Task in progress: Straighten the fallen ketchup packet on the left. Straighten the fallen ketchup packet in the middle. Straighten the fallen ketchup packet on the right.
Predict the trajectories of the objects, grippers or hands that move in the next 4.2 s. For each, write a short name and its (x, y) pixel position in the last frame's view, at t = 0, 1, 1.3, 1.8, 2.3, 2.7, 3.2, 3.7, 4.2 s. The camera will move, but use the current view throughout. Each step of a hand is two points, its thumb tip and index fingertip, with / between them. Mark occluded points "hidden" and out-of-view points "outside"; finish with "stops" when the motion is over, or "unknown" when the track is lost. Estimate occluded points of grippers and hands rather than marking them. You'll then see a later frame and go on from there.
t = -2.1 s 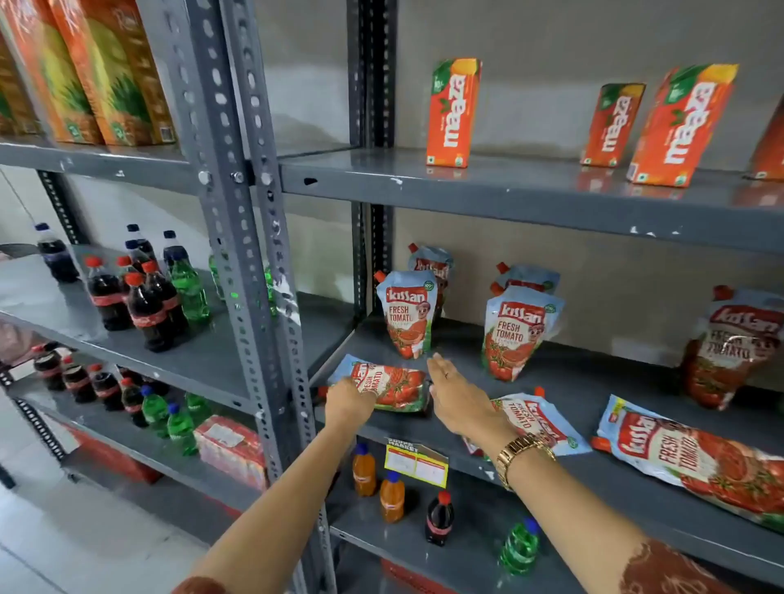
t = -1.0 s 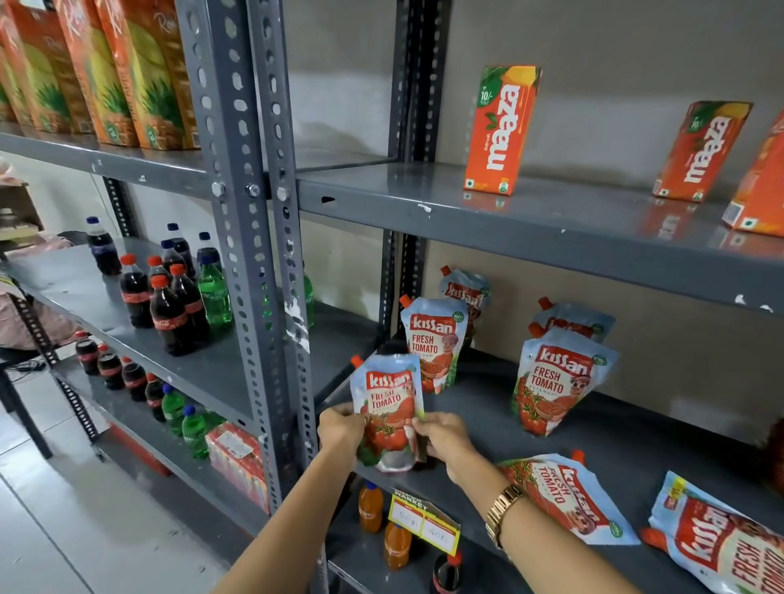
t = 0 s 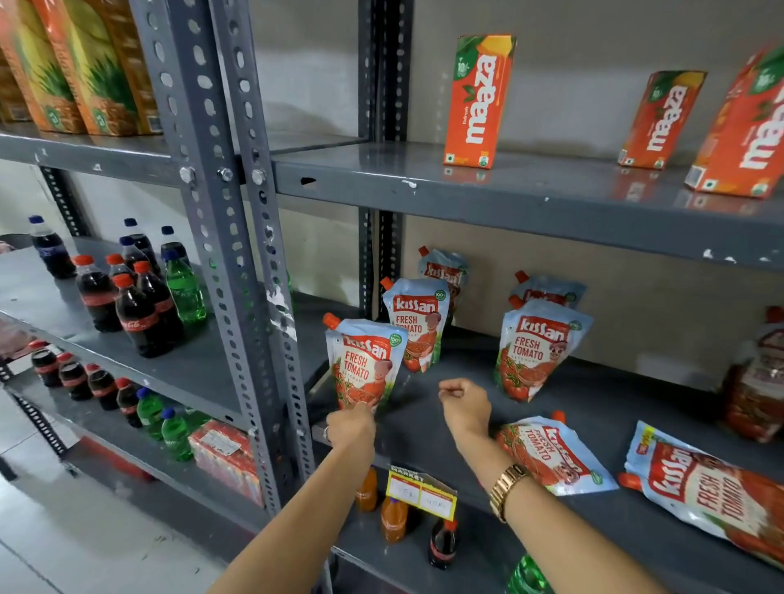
small Kissan ketchup pouch: (551, 456) (539, 473) (549, 474) (562, 425) stops
large Kissan ketchup pouch: (712, 494) (712, 494) (712, 494) (712, 494) (712, 494) (712, 494) (686, 497) (696, 511) (725, 459)
left hand: (362, 406)/(346, 416) (520, 464)/(505, 461) (525, 470)/(517, 466) (528, 442)/(521, 427) (563, 493)/(564, 507) (692, 517)/(684, 532) (719, 508)/(688, 509) (709, 516)/(683, 502) (706, 462)/(693, 436)
right hand: (449, 395)/(443, 389) (571, 478)/(588, 473) (564, 488)/(568, 475) (583, 451)/(595, 434) (694, 473)/(677, 457) outside/(777, 460) outside outside outside

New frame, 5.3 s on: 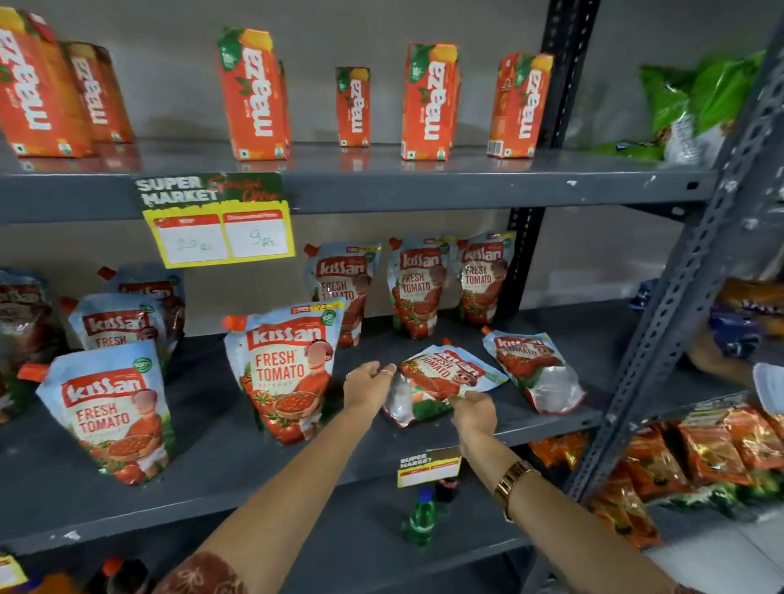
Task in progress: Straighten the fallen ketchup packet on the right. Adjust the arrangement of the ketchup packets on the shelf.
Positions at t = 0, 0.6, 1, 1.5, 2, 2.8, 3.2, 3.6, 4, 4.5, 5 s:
large Kissan ketchup pouch: (439, 381) (434, 398) (431, 389) (410, 355) (414, 354) (406, 354) stops
large Kissan ketchup pouch: (534, 369) (534, 369) (534, 369) (534, 369) (534, 369) (535, 369) (534, 368) (542, 330) (569, 335) (560, 334) (547, 338)
left hand: (391, 363)/(391, 369) (408, 394)/(405, 405) (405, 386)/(408, 386) (381, 382)/(377, 376) (405, 385)/(410, 389) (527, 358)/(513, 369) (527, 367)/(513, 368) (537, 354)/(524, 332) (548, 377)/(549, 345) (542, 345)/(540, 348) (523, 352)/(524, 349)
right hand: (455, 397)/(462, 396) (465, 376)/(473, 385) (458, 368)/(457, 369) (446, 350)/(446, 341) (505, 363)/(496, 354) (565, 363)/(558, 376) (550, 359)/(551, 366) (569, 336)/(557, 327) (590, 358)/(588, 341) (582, 359)/(561, 367) (570, 364)/(548, 373)

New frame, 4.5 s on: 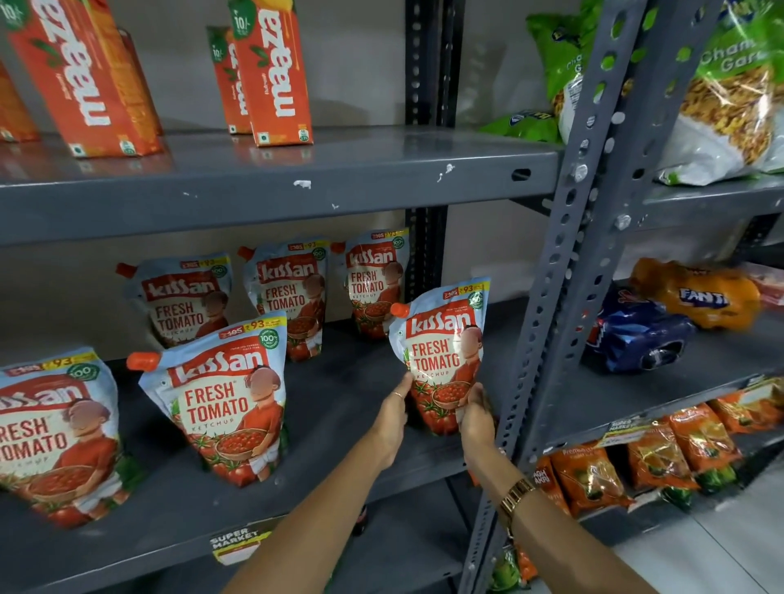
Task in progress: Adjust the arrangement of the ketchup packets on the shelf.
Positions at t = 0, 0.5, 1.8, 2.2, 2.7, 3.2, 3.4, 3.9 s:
large Kissan ketchup pouch: (224, 399) (224, 399) (251, 399) (289, 399) (285, 402) (295, 403) stops
large Kissan ketchup pouch: (441, 356) (418, 366) stops
left hand: (411, 375)/(421, 374) (386, 385)/(397, 377) (216, 450)/(223, 437) (249, 448)/(255, 435) (213, 465)/(225, 451) (52, 528)/(59, 514) (44, 502)/(43, 492) (36, 494)/(52, 475)
right hand: (470, 384)/(453, 391) (450, 393)/(432, 402) (285, 432)/(280, 442) (317, 440)/(318, 444) (303, 454)/(312, 455) (174, 507)/(185, 478) (133, 503)/(164, 462) (118, 482)/(144, 459)

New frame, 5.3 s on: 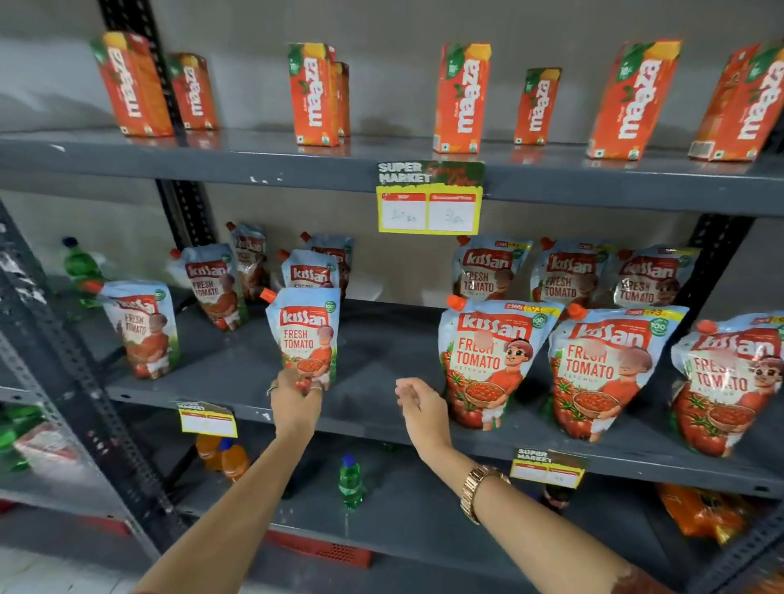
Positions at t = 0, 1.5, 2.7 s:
small Kissan ketchup pouch: (305, 337) (291, 337) (288, 336)
left hand: (313, 385)/(297, 372) (265, 358)/(272, 358) (124, 343)/(132, 340)
right hand: (403, 386)/(394, 385) (294, 369)/(309, 365) (156, 358)/(184, 340)

